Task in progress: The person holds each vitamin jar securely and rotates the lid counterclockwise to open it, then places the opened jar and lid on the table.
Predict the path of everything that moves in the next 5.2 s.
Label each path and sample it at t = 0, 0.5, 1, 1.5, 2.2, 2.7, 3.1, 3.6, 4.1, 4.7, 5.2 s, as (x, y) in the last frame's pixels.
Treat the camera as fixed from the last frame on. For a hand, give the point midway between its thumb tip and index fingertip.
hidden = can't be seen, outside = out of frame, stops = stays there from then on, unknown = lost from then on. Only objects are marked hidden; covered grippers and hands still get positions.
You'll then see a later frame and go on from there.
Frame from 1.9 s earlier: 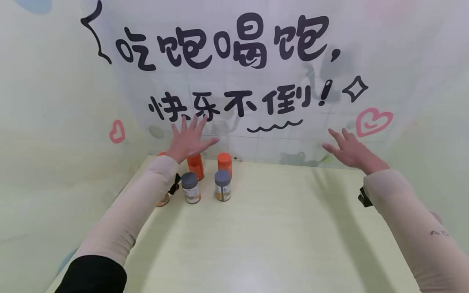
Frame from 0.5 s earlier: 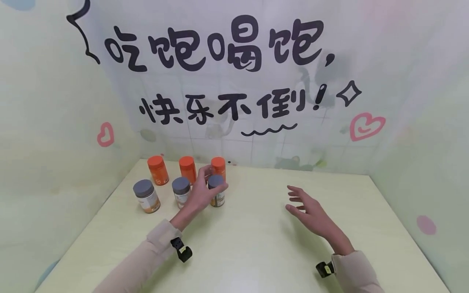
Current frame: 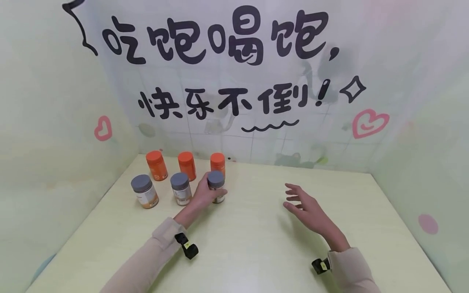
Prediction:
small vitamin jar with white and orange label: (218, 192) (224, 192) (230, 196) (239, 200) (251, 208) (257, 213) (260, 218) (264, 225) stops
gray lid with red inner rim: (215, 177) (222, 178) (230, 181) (243, 188) (258, 198) (265, 205) (268, 208) (272, 220) (274, 211) stops
left hand: (214, 180) (221, 186) (228, 188) (240, 196) (252, 207) (257, 217) (260, 223) (266, 226) stops
right hand: (277, 193) (275, 193) (269, 197) (270, 195) (267, 193) (261, 196) (258, 200) (258, 208) (264, 214) (269, 215) (268, 216)

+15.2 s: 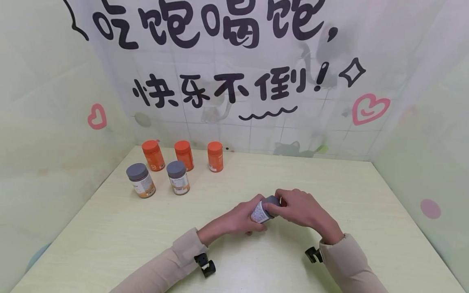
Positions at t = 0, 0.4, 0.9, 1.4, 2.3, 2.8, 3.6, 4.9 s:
gray lid with red inner rim: (272, 203) (271, 202) (272, 203) (272, 203) (272, 202) (273, 202) (273, 203) (302, 189)
right hand: (265, 207) (265, 207) (263, 206) (266, 209) (266, 209) (265, 208) (262, 207) (290, 191)

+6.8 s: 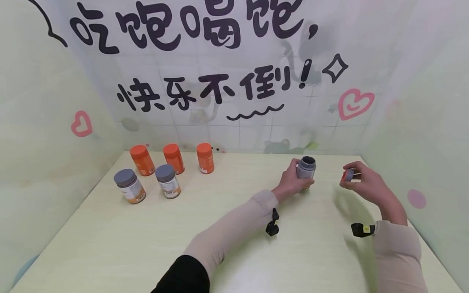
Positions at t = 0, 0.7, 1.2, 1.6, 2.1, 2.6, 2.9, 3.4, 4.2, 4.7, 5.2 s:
gray lid with red inner rim: (347, 176) (345, 176) (342, 177) (340, 176) (336, 175) (324, 176) (322, 179) stops
medium vitamin jar with gray lid: (168, 181) (168, 181) (168, 181) (168, 181) (168, 181) (168, 181) (168, 181) (168, 181) (167, 181) (169, 181) (184, 183)
left hand: (301, 171) (303, 167) (297, 172) (283, 177) (250, 186) (207, 179) (188, 165) (156, 158) (167, 178) (171, 178) (186, 178)
right hand: (334, 176) (333, 174) (330, 175) (329, 173) (325, 171) (318, 175) (315, 177) (314, 176) (302, 182) (284, 194) (271, 195)

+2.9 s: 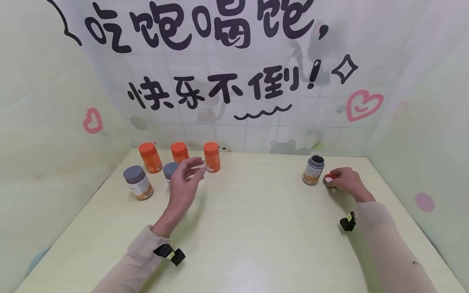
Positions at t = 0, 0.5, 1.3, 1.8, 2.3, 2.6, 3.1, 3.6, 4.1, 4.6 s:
medium vitamin jar with gray lid: (170, 172) (170, 172) (175, 179) (177, 179) (192, 181) (204, 182) (230, 184) (242, 193) (248, 198) (253, 205)
left hand: (196, 163) (165, 156) (174, 175) (178, 176) (193, 177) (206, 180) (231, 183) (239, 194) (247, 202) (253, 212)
right hand: (322, 178) (321, 177) (310, 182) (291, 193) (278, 195) (275, 194) (276, 193) (269, 189) (261, 191) (253, 196)

